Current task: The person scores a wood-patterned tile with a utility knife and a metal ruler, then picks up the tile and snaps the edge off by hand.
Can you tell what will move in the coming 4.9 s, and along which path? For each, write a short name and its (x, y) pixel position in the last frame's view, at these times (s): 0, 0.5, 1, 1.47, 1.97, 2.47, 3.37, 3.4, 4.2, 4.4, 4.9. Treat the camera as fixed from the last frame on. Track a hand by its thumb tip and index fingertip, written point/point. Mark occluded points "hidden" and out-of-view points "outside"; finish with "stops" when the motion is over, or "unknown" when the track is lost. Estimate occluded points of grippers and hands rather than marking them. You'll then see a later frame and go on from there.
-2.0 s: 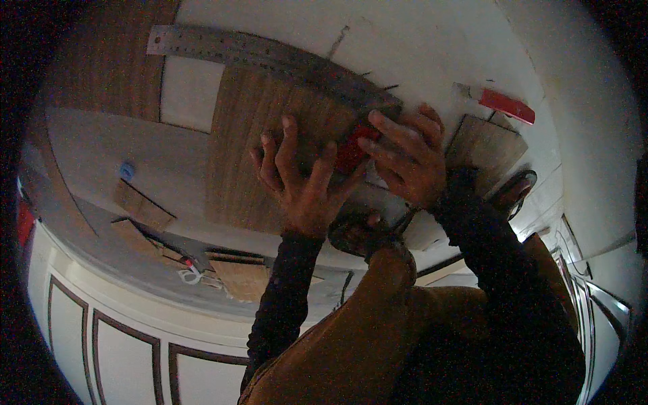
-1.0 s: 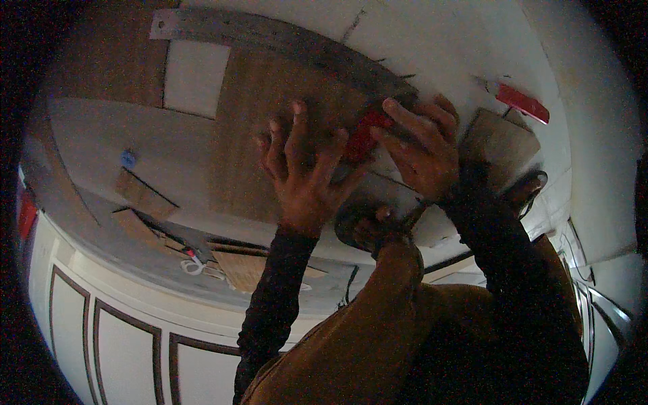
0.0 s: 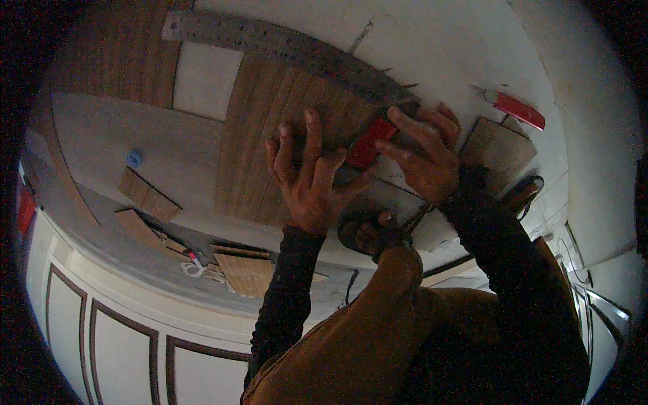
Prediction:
metal try square ruler with red handle: (312, 55) (309, 57) (308, 57) (311, 58) (314, 59) (311, 62) (307, 54) (307, 54) (309, 59) (297, 74) (289, 68)
left hand: (362, 164)/(339, 152) (363, 166)/(340, 154) (357, 164)/(336, 158) (365, 168)/(338, 160) (366, 168)/(340, 161) (370, 174)/(338, 162) (311, 191)/(268, 145) (310, 192)/(267, 147) (366, 178)/(346, 158) (351, 182)/(335, 163) (351, 169)/(329, 158)
right hand: (396, 150)/(380, 148) (398, 153)/(379, 148) (397, 153)/(381, 151) (396, 153)/(379, 149) (402, 150)/(383, 149) (403, 156)/(383, 153) (385, 149)/(383, 142) (385, 149)/(383, 142) (392, 151)/(393, 118) (381, 155)/(380, 126) (381, 146)/(383, 120)

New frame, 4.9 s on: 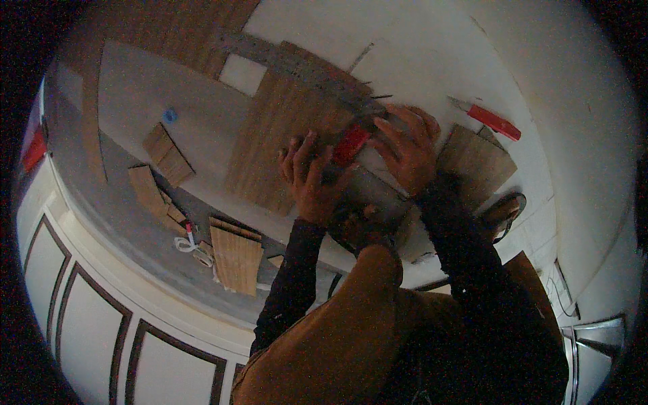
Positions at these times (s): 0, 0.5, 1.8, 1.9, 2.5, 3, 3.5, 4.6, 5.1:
metal try square ruler with red handle: (310, 71) (314, 75) (315, 74) (315, 72) (320, 71) (323, 73) (321, 72) (347, 90) (350, 86)
left hand: (346, 164)/(329, 149) (351, 169)/(334, 157) (351, 170)/(321, 133) (346, 170)/(326, 134) (350, 168)/(329, 132) (308, 116)/(258, 94) (316, 119)/(278, 87) (363, 191)/(365, 159) (360, 183)/(358, 154)
right hand: (374, 144)/(376, 119) (385, 145)/(383, 127) (381, 144)/(379, 125) (385, 142)/(382, 124) (388, 142)/(386, 122) (388, 145)/(382, 125) (386, 153)/(383, 130) (407, 161)/(404, 143) (403, 153)/(402, 137)

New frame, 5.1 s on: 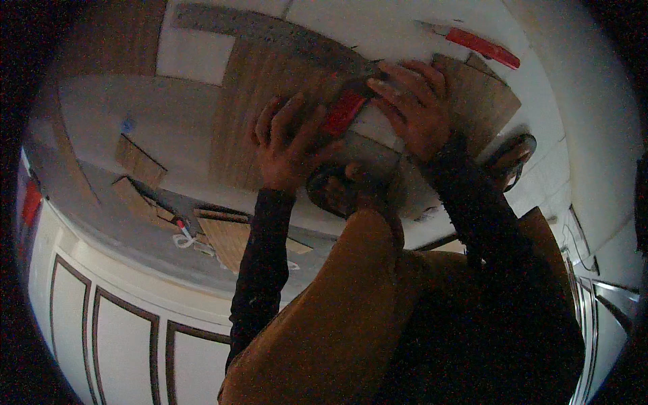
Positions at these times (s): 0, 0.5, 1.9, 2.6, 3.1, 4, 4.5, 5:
metal try square ruler with red handle: (296, 39) (298, 34) (285, 37) (284, 35) (303, 37) (279, 33) (269, 33) (266, 32)
left hand: (335, 145)/(324, 113) (337, 143)/(327, 111) (337, 148)/(323, 113) (335, 150)/(316, 107) (336, 136)/(319, 101) (333, 131)/(309, 111) (323, 129)/(302, 115) (323, 129)/(299, 114)
right hand: (378, 102)/(371, 83) (388, 94)/(380, 80) (381, 104)/(367, 87) (378, 95)/(364, 81) (372, 89)/(363, 78) (360, 99)/(347, 76) (353, 104)/(338, 80) (353, 107)/(339, 79)

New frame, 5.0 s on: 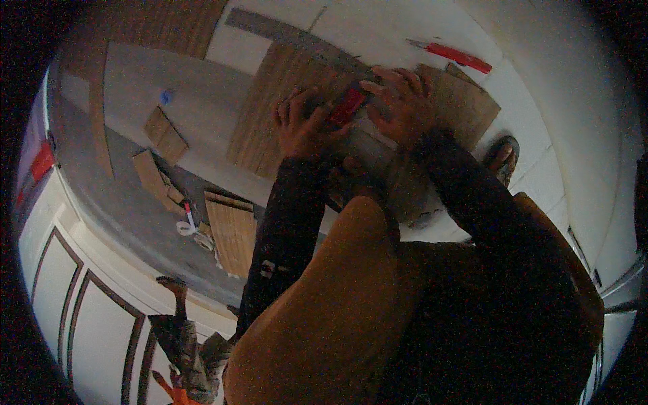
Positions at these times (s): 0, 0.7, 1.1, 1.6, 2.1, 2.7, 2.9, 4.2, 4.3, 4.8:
metal try square ruler with red handle: (311, 45) (319, 48) (310, 48) (316, 52) (298, 27) stops
red utility knife: (455, 56) (455, 56) (455, 56) (455, 56) (455, 56) (436, 50) (435, 49) (314, 0) outside (300, 9)
left hand: (346, 125)/(330, 108) (349, 125)/(332, 107) (338, 128)/(319, 109) (338, 130)/(321, 109) (341, 87)/(301, 56) (352, 84)/(321, 46) (345, 84)/(320, 46) (325, 59)/(299, 34) (320, 50)/(298, 26) (322, 59)/(299, 31)
right hand: (373, 108)/(364, 82) (375, 105)/(374, 79) (373, 98)/(375, 67) (380, 103)/(375, 73) (431, 61)/(431, 35) (442, 61)/(438, 43) (440, 58)/(435, 42) (307, 7)/(321, 4) (309, 9)/outside (308, 23)/(316, 11)

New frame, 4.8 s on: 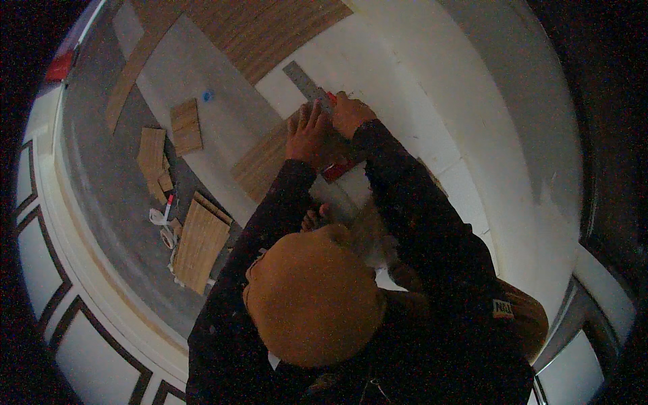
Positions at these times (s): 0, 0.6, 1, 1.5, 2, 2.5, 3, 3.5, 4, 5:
red utility knife: (335, 100) (327, 92) (323, 88) (345, 52) (348, 55) (354, 107) (349, 123) (357, 137) (362, 181) (302, 119)
left hand: (332, 142)/(325, 113) (320, 128)/(318, 106) (322, 127)/(315, 103) (339, 111)/(332, 76) (328, 104)/(330, 82) (327, 137)/(325, 108) (320, 159)/(314, 119) (306, 137)/(309, 114) (307, 156)/(295, 122) (294, 157)/(292, 131)
right hand: (335, 111)/(344, 103) (326, 106)/(332, 96) (330, 102)/(336, 93) (347, 80)/(350, 73) (348, 78)/(352, 74) (352, 124)/(357, 117) (345, 140)/(350, 130) (360, 152)/(364, 146) (363, 183)/(367, 180) (306, 129)/(315, 125)

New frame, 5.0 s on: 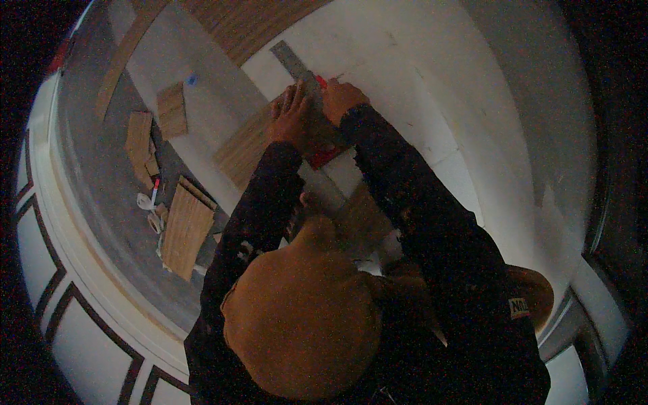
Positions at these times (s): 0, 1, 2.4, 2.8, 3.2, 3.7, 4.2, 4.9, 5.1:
red utility knife: (323, 84) (356, 82) (344, 65) (364, 91) (345, 86) (309, 63) (338, 77) (347, 107) (357, 110)
left hand: (306, 118)/(308, 95) (317, 92)/(322, 69) (328, 112)/(329, 78) (322, 93)/(323, 72) (304, 94)/(302, 70) (295, 107)/(296, 77) (300, 97)/(310, 70) (297, 99)/(285, 61) (308, 93)/(293, 55)
right hand: (321, 94)/(330, 92) (359, 94)/(365, 89) (348, 72)/(354, 72) (365, 101)/(374, 98) (344, 98)/(352, 94) (311, 72)/(322, 71) (344, 94)/(351, 89) (355, 117)/(361, 114) (369, 121)/(375, 118)

